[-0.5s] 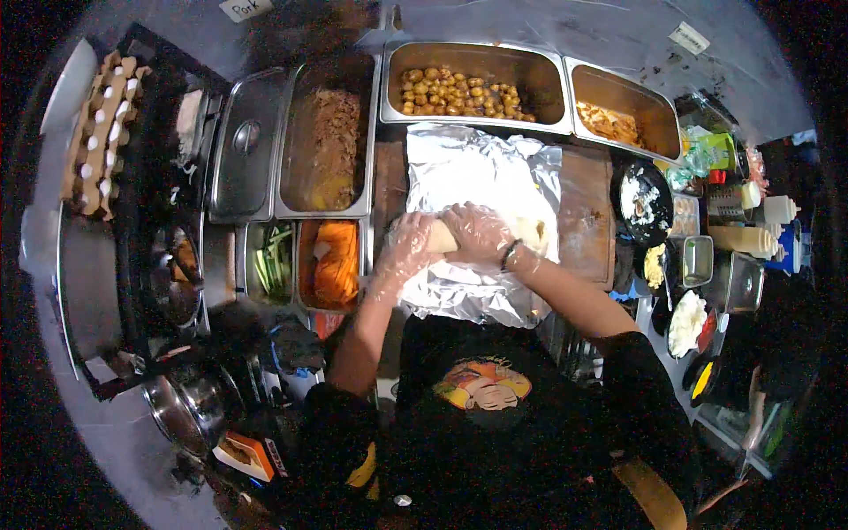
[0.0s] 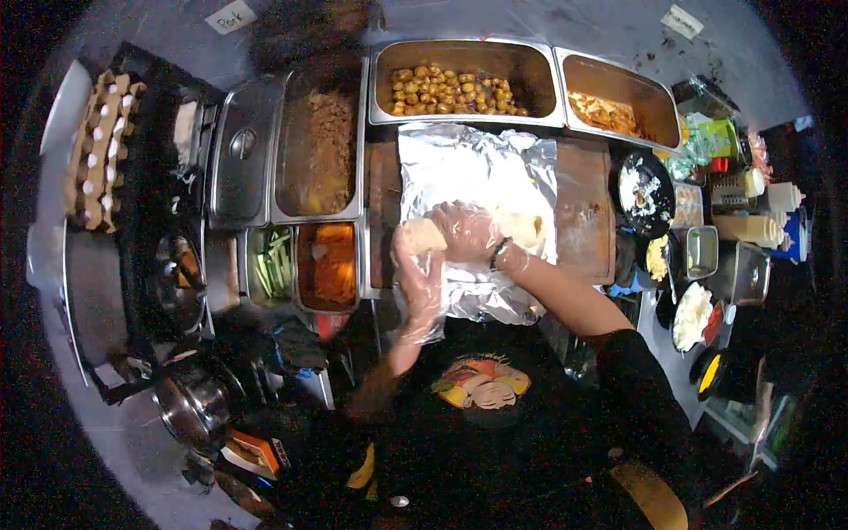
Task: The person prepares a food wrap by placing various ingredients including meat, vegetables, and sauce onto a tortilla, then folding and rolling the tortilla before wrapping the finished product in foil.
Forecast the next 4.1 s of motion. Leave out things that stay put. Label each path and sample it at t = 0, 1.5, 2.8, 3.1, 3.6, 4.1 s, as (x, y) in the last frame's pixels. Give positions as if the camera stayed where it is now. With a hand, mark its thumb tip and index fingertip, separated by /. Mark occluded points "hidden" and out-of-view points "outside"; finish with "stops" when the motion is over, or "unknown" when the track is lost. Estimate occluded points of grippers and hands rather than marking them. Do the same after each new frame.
left hand: (442, 249)/(406, 221) (412, 245)/(402, 225) (417, 228)/(413, 218) (417, 220)/(416, 208) (462, 248)/(434, 196) (460, 254)/(465, 209)
right hand: (438, 246)/(438, 212) (433, 252)/(429, 215) (435, 243)/(431, 214) (435, 236)/(429, 213) (440, 218)/(440, 207) (485, 254)/(491, 207)

